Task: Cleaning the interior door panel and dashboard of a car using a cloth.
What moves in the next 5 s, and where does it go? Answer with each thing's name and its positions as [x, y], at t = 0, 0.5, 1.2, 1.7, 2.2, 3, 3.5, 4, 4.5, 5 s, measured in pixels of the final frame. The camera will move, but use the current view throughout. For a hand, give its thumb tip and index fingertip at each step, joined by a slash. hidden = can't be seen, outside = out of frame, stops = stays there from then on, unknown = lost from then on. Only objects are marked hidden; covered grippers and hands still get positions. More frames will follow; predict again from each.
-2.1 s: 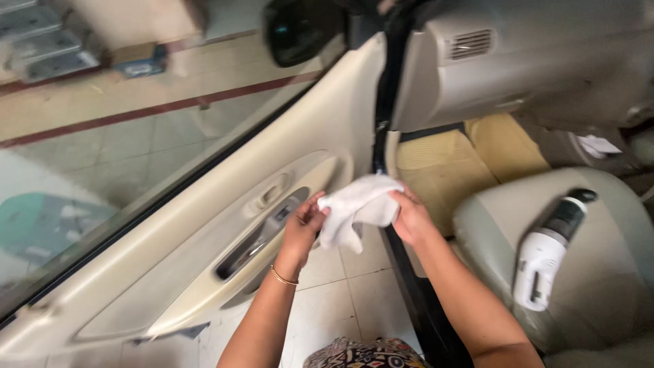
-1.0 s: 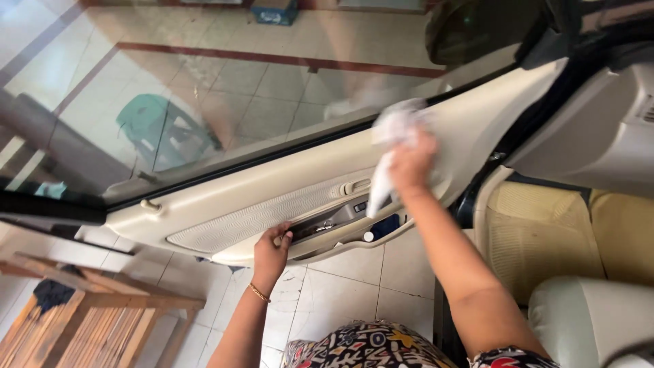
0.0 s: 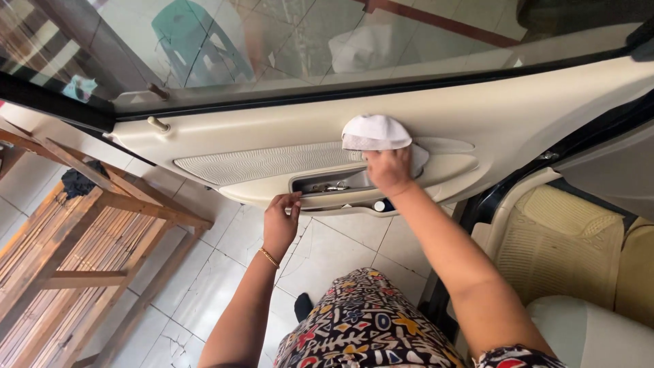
white cloth: [378, 137] [389, 131] [342, 126] [355, 119] [292, 139] [178, 145] [154, 117] [145, 68] [132, 86] outside
left hand: [299, 202]/[300, 193] [300, 205]/[301, 192] [168, 167]/[142, 155] [155, 155]/[125, 139] [164, 157]/[146, 142] [181, 162]/[149, 140] [171, 162]/[160, 138] [121, 139]/[65, 112] [127, 134]/[53, 107] [125, 124]/[67, 104]
right hand: [370, 149]/[368, 135] [366, 137]/[375, 125] [327, 146]/[318, 127] [347, 145]/[340, 119] [290, 162]/[276, 146] [185, 159]/[178, 145] [157, 149]/[151, 134] [168, 71]/[171, 53] [168, 104]/[152, 81] outside

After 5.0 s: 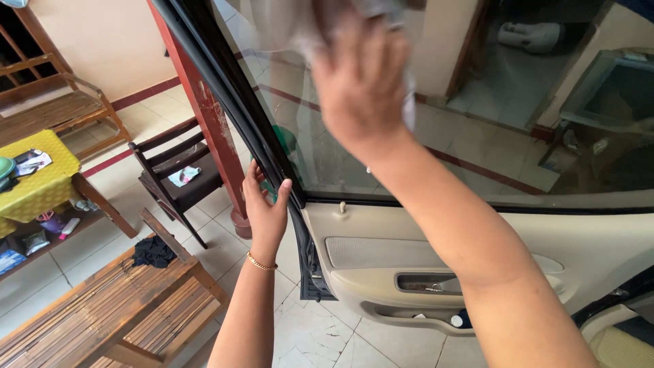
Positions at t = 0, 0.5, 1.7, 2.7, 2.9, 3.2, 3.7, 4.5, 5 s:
white cloth: [342, 26] [442, 31] outside outside outside outside outside outside outside
left hand: [289, 182]/[255, 161] [258, 148]/[212, 117] [279, 74]/[219, 26] [252, 49]/outside [252, 56]/outside [255, 57]/outside [253, 58]/outside [254, 57]/outside [233, 61]/[212, 0]
right hand: [317, 58]/[322, 31] [439, 48]/[463, 16] [617, 44]/outside outside outside outside outside outside outside

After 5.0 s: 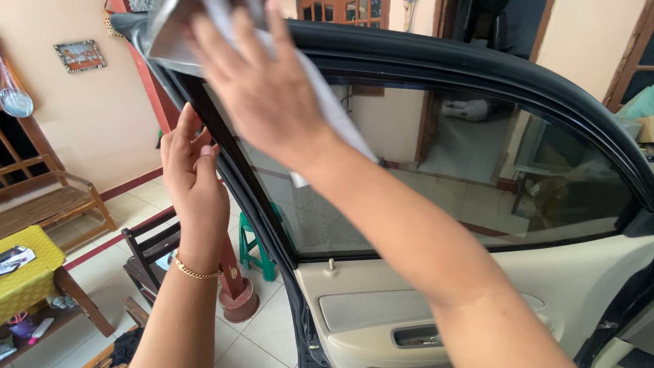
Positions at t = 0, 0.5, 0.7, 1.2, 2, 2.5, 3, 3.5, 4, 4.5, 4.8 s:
white cloth: [240, 51] [401, 55] [356, 60] [526, 74] [555, 104] [569, 125] [491, 89] [590, 159] [627, 175] [588, 132] [635, 205]
left hand: [208, 149]/[190, 105] [216, 154]/[192, 111] [211, 152]/[181, 114] [308, 130]/[303, 77] [380, 135]/[396, 87] [396, 141]/[415, 93] [417, 143]/[438, 99] [460, 149]/[491, 100] [508, 145]/[542, 97] [545, 155]/[585, 118] [548, 163]/[594, 122]
right hand: [220, 75]/[196, 27] [370, 70]/[366, 33] [327, 70]/[310, 26] [505, 110]/[512, 67] [534, 141]/[550, 94] [560, 153]/[562, 133] [488, 118]/[482, 91] [598, 160]/[608, 121] [618, 186]/[650, 143] [586, 156]/[601, 110] [641, 206]/outside

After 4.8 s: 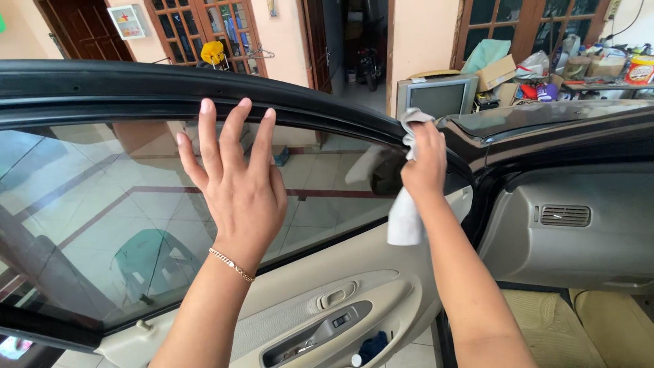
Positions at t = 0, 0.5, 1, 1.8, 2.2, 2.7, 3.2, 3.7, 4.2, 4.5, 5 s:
white cloth: [411, 158] [379, 133] [396, 146] [423, 163] [437, 194] [413, 219] [410, 229] [424, 215] [406, 232] [402, 228] [425, 220]
left hand: [261, 162]/[270, 114] [318, 170]/[333, 130] [332, 177]/[346, 140] [350, 195]/[365, 164] [334, 227]/[349, 198] [308, 262]/[316, 238] [276, 296]/[274, 271] [275, 300]/[273, 272] [276, 303]/[273, 273] stops
right hand: [417, 158]/[411, 122] [391, 152]/[382, 121] [404, 165]/[400, 134] [421, 185]/[418, 159] [445, 186]/[448, 167] [418, 217]/[413, 202] [414, 224]/[404, 208] [426, 217]/[416, 201] [413, 232]/[404, 212] [399, 244]/[395, 219] [406, 228]/[405, 204]

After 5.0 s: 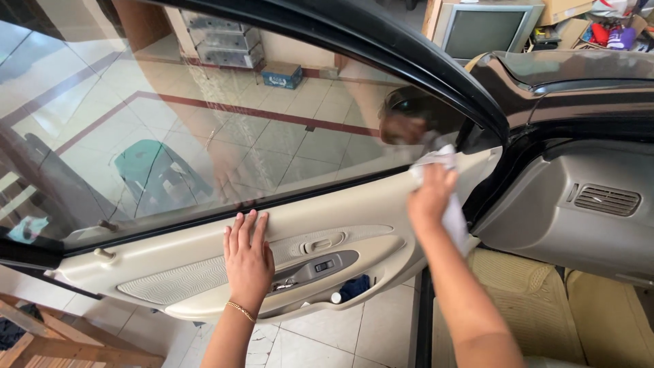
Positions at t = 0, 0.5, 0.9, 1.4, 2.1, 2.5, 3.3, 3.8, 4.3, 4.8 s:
white cloth: [441, 184] [471, 185] [387, 201] [362, 199] [310, 215] [350, 200] [246, 220] [222, 259] [158, 278] outside
left hand: [264, 244]/[263, 213] [262, 244]/[264, 211] [262, 242]/[262, 211] [243, 247]/[244, 220] [163, 286]/[155, 261] [139, 296]/[130, 271] [109, 318]/[90, 295] [92, 336]/[69, 313] [107, 346]/[86, 324] [94, 340]/[80, 322]
right hand: [418, 189]/[424, 162] [442, 183]/[444, 157] [400, 198]/[394, 179] [365, 218]/[362, 190] [314, 226]/[304, 201] [339, 212]/[338, 189] [247, 240]/[237, 212] [226, 274]/[214, 267] [145, 302]/[124, 293] outside

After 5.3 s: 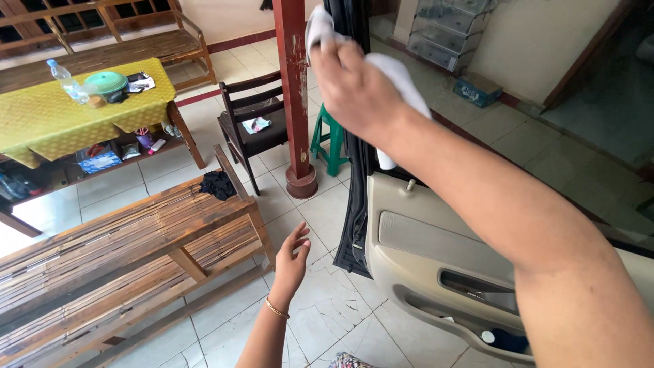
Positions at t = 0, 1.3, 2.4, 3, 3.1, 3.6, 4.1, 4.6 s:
white cloth: [373, 72] [391, 186] [414, 248] [461, 269] [456, 267] [487, 287] [472, 283] [519, 303]
left hand: [308, 242]/[304, 222] [305, 245]/[302, 226] [309, 247]/[309, 230] [339, 254]/[339, 236] [339, 255]/[339, 238] [368, 255]/[370, 238] [394, 264]/[401, 251] [397, 263]/[406, 248]
right hand: [337, 86]/[335, 62] [353, 199]/[354, 192] [390, 263]/[388, 256] [441, 282]/[437, 268] [423, 270]/[421, 260] [474, 303]/[464, 284] [442, 278]/[435, 264] [523, 313]/[509, 295]

